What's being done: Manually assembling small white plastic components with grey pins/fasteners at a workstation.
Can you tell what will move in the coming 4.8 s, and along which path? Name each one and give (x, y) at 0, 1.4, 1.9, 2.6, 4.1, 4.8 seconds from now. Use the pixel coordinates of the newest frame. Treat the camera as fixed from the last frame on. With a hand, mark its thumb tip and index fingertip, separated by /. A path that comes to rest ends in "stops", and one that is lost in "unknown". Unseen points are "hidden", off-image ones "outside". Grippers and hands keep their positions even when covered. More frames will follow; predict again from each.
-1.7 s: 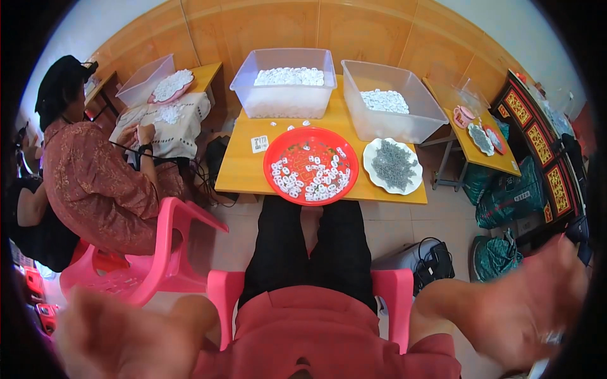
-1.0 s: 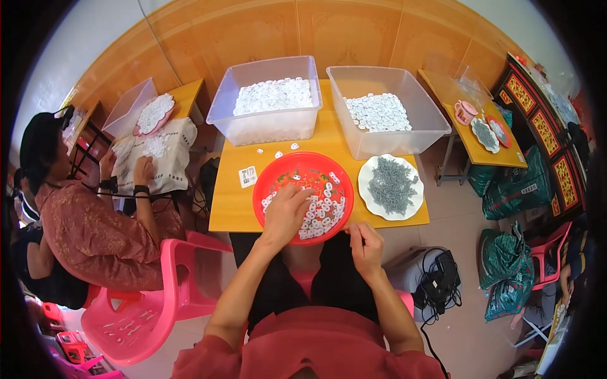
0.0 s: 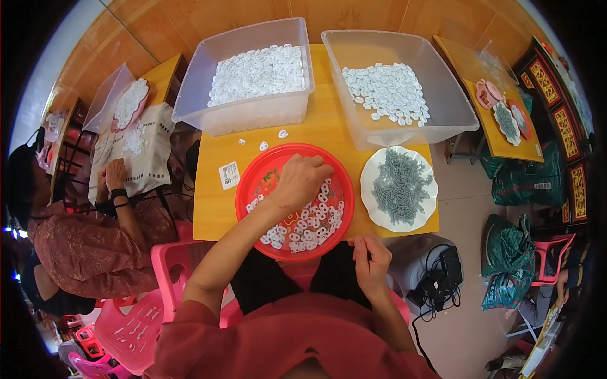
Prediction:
small white plastic insert: hidden hidden hidden (353, 232) (322, 240) (245, 228)
left hand: (325, 185)/(330, 181) (324, 246)/(327, 235) (320, 194)/(325, 188) (350, 238)/(352, 231) (320, 249)/(321, 242) (242, 237)/(242, 230)
right hand: (359, 246)/(356, 248) (334, 261)/(333, 256) (342, 256)/(341, 253) (363, 245)/(360, 239) (345, 247)/(342, 242) (293, 231)/(297, 223)

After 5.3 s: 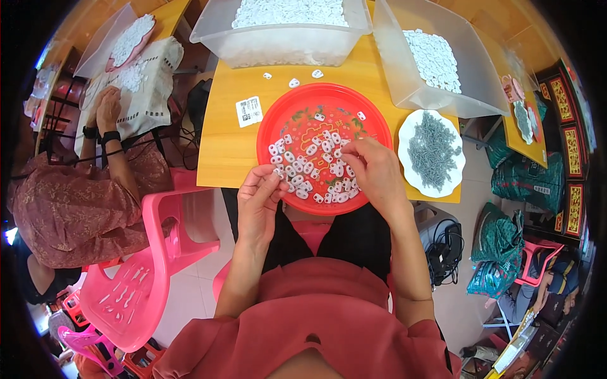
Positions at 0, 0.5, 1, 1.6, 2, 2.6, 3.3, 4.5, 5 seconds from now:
small white plastic insert: (278, 172) (279, 175) (314, 187) (317, 177) (325, 182) (331, 201) (338, 186) (347, 191) (356, 196)
white two-hole plastic shell: hidden hidden (319, 162) (337, 171) (333, 182) (351, 209) (353, 178) (357, 190) (360, 194)
left hand: (274, 183)/(273, 175) (275, 186)/(276, 178) (306, 195)/(306, 186) (313, 187)/(314, 181) (316, 191)/(320, 186) (323, 206)/(330, 202) (333, 196)/(333, 188) (344, 202)/(342, 194) (361, 212)/(369, 195)
right hand: (351, 162)/(352, 157) (330, 156)/(333, 148) (327, 172)/(322, 163) (350, 181)/(349, 172) (344, 193)/(336, 177) (357, 224)/(349, 203) (361, 193)/(354, 177) (365, 203)/(361, 187) (373, 202)/(375, 189)

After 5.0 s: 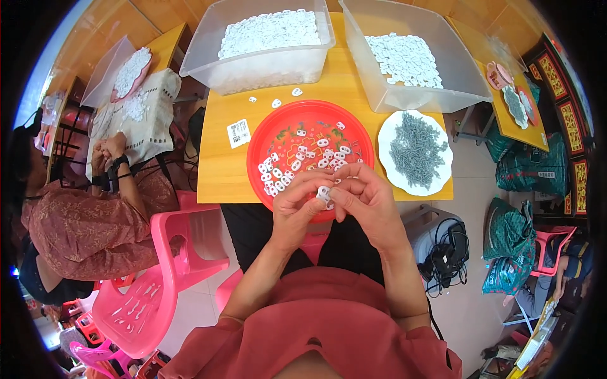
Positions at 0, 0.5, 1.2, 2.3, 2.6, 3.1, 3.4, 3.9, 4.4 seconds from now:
small white plastic insert: (321, 195) (322, 193) (321, 205) (335, 137) hidden hidden hidden hidden hidden
white two-hole plastic shell: (324, 193) (325, 190) (322, 202) (335, 135) hidden hidden hidden hidden hidden
left hand: (328, 210)/(335, 194) (323, 203)/(332, 189) (312, 208)/(328, 193) (330, 140)/(340, 129) (403, 68)/(389, 57) (359, 154)/(353, 150) (353, 156)/(348, 151) (356, 176)/(355, 175) (354, 208)/(353, 202)
right hand: (335, 199)/(338, 187) (329, 206)/(331, 205) (318, 218)/(330, 210) (341, 233)/(351, 227) (338, 236)/(347, 234) (340, 231)/(352, 234) (342, 229)/(355, 235) (371, 205)/(373, 199) (364, 211)/(359, 206)

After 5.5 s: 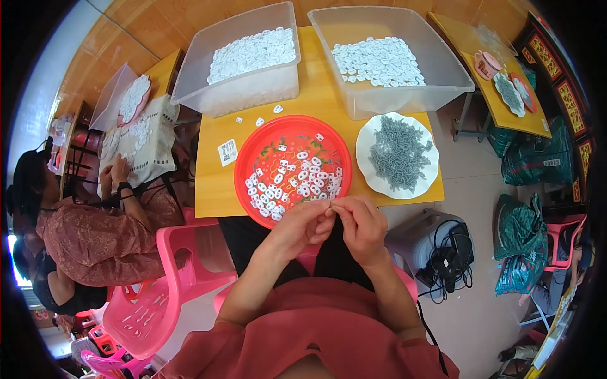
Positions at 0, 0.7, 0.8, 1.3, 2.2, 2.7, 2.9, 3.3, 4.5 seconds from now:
small white plastic insert: (319, 136) (319, 136) (319, 136) (319, 136) (321, 161) (325, 192) (322, 192) (321, 193) (329, 197)
tiny grey metal springs: (331, 203) (333, 200) (332, 207) (344, 193) (342, 194) (331, 198) (327, 200) hidden (335, 199)
left hand: (328, 210)/(333, 224) (332, 210)/(330, 220) (328, 206)/(326, 225) (319, 151)/(317, 154) (319, 166)/(325, 166) (322, 200)/(326, 191) (318, 200)/(319, 192) (319, 201)/(320, 192) (328, 208)/(330, 201)
right hand: (342, 214)/(342, 209) (343, 212)/(342, 207) (342, 214)/(343, 209) (353, 205)/(354, 200) (351, 204)/(349, 200) (342, 210)/(338, 205) (338, 213)/(333, 208) (334, 216)/(329, 208) (347, 204)/(340, 203)

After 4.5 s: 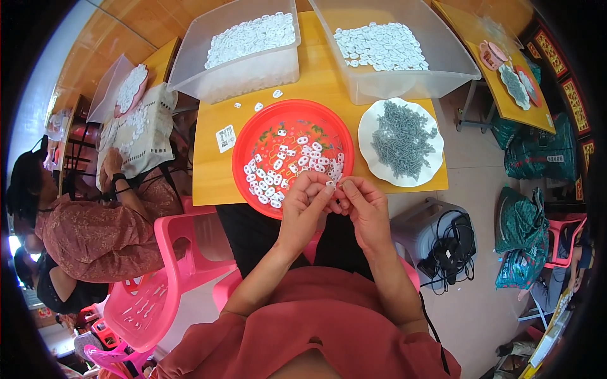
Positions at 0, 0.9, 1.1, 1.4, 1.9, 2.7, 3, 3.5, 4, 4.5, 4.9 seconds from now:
small white plastic insert: (331, 184) (332, 185) (332, 186) (332, 186) (332, 188) (334, 187) (331, 185) (332, 188) (333, 191) (287, 183) (253, 197)
left hand: (331, 195)/(332, 188) (332, 196)/(334, 191) (332, 196)/(334, 191) (333, 197)/(335, 192) (333, 198)/(334, 192) (334, 197)/(335, 191) (332, 196)/(333, 190) (333, 198)/(334, 194) (332, 201)/(335, 200) (293, 196)/(294, 189) (264, 206)/(265, 201)
right hand: (351, 191)/(342, 190) (349, 192)/(341, 190) (350, 192)/(341, 190) (349, 192)/(341, 191) (348, 194)/(340, 193) (351, 193)/(342, 190) (347, 193)/(339, 190) (343, 197)/(338, 195) (342, 200)/(339, 198) (331, 172)/(331, 168) (299, 147)/(302, 140)

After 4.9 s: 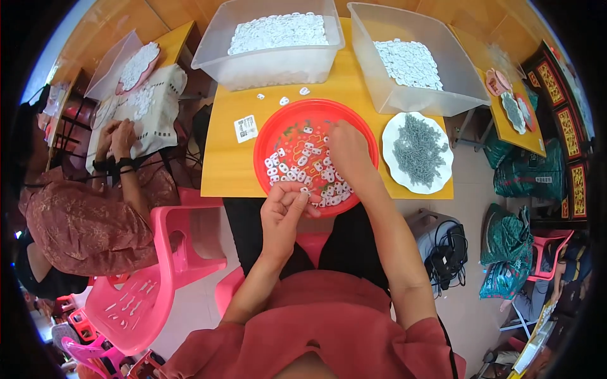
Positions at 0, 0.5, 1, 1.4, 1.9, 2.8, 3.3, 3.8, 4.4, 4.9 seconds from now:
small white plastic insert: (304, 190) (296, 219) (296, 287) (297, 321) (291, 327) (282, 320) (295, 334) (295, 334) (295, 338) (296, 349)
white two-hole plastic shell: hidden hidden (305, 271) (303, 321) (308, 323) (294, 320) (299, 343) (297, 333) (297, 338) (297, 347)
left hand: (306, 202)/(306, 196) (295, 230)/(297, 224) (294, 296)/(299, 290) (295, 328)/(300, 322) (290, 334)/(294, 328) (289, 329)/(285, 324) (296, 345)/(302, 324) (297, 335)/(310, 318) (296, 340)/(309, 326) (285, 355)/(306, 339)
right hand: (331, 148)/(334, 141) (317, 170)/(320, 160) (317, 280)/(307, 267) (315, 326)/(308, 317) (321, 333)/(318, 322) (308, 333)/(307, 317) (313, 352)/(325, 345) (313, 351)/(318, 344) (307, 356)/(299, 345) (301, 354)/(309, 355)

